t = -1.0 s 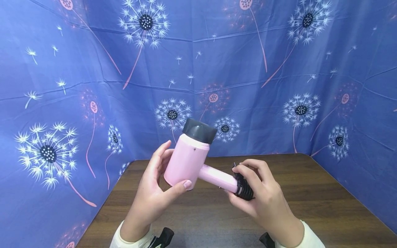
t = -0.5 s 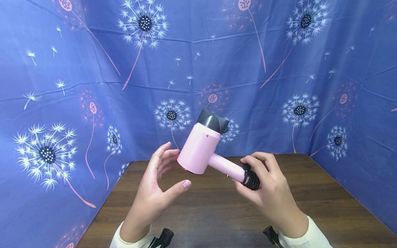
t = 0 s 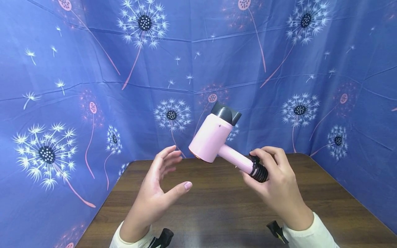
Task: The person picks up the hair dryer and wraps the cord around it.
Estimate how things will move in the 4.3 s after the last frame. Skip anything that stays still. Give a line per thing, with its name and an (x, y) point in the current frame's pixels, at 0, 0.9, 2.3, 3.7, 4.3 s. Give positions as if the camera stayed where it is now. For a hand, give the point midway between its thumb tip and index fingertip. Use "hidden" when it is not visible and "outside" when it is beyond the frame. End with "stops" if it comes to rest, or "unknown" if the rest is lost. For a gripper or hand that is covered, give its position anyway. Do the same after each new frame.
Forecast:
pink hair dryer: (220, 145) (237, 142) (263, 148) (274, 155) (277, 161)
left hand: (186, 166) (188, 169) (192, 184) (176, 198) (177, 199)
right hand: (253, 164) (265, 163) (286, 171) (294, 177) (297, 180)

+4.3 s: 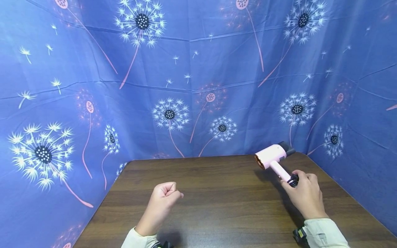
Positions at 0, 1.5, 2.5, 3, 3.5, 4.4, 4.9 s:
pink hair dryer: (275, 160) (278, 165) (279, 168) stops
right hand: (294, 179) (296, 184) (296, 185) (297, 186) (296, 188) (290, 184) (284, 188)

